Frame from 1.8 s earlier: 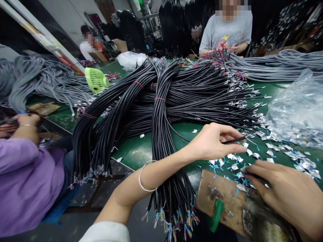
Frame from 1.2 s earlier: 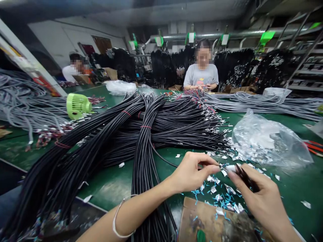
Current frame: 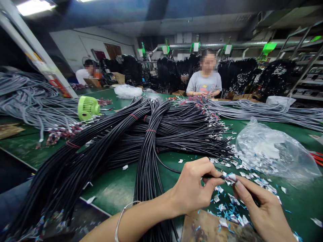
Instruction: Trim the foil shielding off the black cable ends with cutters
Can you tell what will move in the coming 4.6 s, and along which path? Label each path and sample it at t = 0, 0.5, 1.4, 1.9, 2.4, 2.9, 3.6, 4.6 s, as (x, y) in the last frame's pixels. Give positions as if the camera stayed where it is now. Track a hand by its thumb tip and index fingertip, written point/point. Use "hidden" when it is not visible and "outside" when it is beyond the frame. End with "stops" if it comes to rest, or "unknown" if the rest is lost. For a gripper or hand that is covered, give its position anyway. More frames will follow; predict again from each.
small black cutters: (251, 195) (255, 197) (254, 184) (249, 175) (269, 178) (254, 196) (255, 177) (296, 169)
single black cable: (164, 165) (164, 163) (165, 161) (164, 160) (162, 158) (158, 163) (157, 160) (161, 160)
left hand: (221, 180)/(220, 184) (221, 175)/(222, 179) (229, 183)/(226, 183) (222, 177)/(221, 188) (222, 178)/(221, 191) (221, 181)/(216, 195) (219, 175)/(218, 186) (222, 181)/(219, 195)
right hand: (233, 185)/(228, 178) (237, 184)/(232, 176) (235, 180)/(239, 184) (233, 173)/(234, 180) (245, 169)/(242, 177) (228, 188)/(234, 200) (245, 169)/(252, 178) (256, 161)/(259, 165)

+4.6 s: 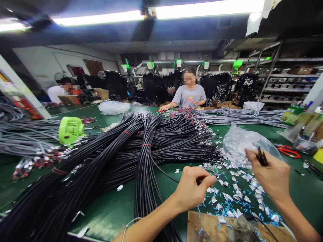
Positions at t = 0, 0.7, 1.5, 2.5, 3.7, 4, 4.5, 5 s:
small black cutters: (262, 158) (235, 187) (240, 180) (238, 188) (240, 179) (238, 178) (237, 182) (235, 182)
left hand: (214, 178)/(214, 191) (218, 182)/(219, 188) (218, 181)/(214, 185) (209, 176)/(209, 184) (212, 175)/(212, 184) (214, 182)/(213, 186) (213, 178)/(210, 185) (212, 181)/(213, 187)
right hand: (237, 157)/(239, 160) (226, 180)/(222, 180) (221, 176)/(222, 181) (221, 179)/(213, 176) (222, 177)/(224, 182) (220, 174)/(224, 183) (221, 177)/(221, 179) (217, 177)/(221, 183)

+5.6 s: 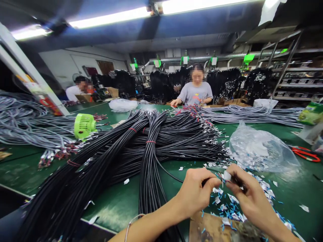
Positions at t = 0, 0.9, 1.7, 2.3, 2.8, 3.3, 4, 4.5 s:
small black cutters: (239, 183) (254, 167) (249, 185) (243, 187) (249, 185) (247, 187) (247, 186) (249, 185)
left hand: (217, 179)/(218, 190) (217, 180)/(219, 192) (216, 176)/(214, 194) (216, 175)/(214, 194) (217, 177)/(213, 196) (216, 177)/(212, 196) (216, 177)/(213, 195) (218, 180)/(216, 189)
right hand: (223, 179)/(226, 184) (244, 164)/(246, 167) (228, 177)/(227, 182) (228, 179)/(226, 184) (230, 180)/(227, 171) (228, 179)/(224, 170) stops

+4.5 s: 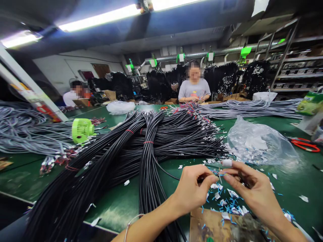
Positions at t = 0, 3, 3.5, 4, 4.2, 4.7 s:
small black cutters: (246, 180) hidden hidden hidden (224, 185) (238, 173)
banded bundle of black cables: (148, 152) (64, 146) (111, 144) stops
left hand: (216, 177)/(214, 186) (83, 132)/(73, 118) (111, 144)/(94, 130) (148, 152)/(141, 137) (179, 152)/(179, 145) (185, 172)/(185, 162)

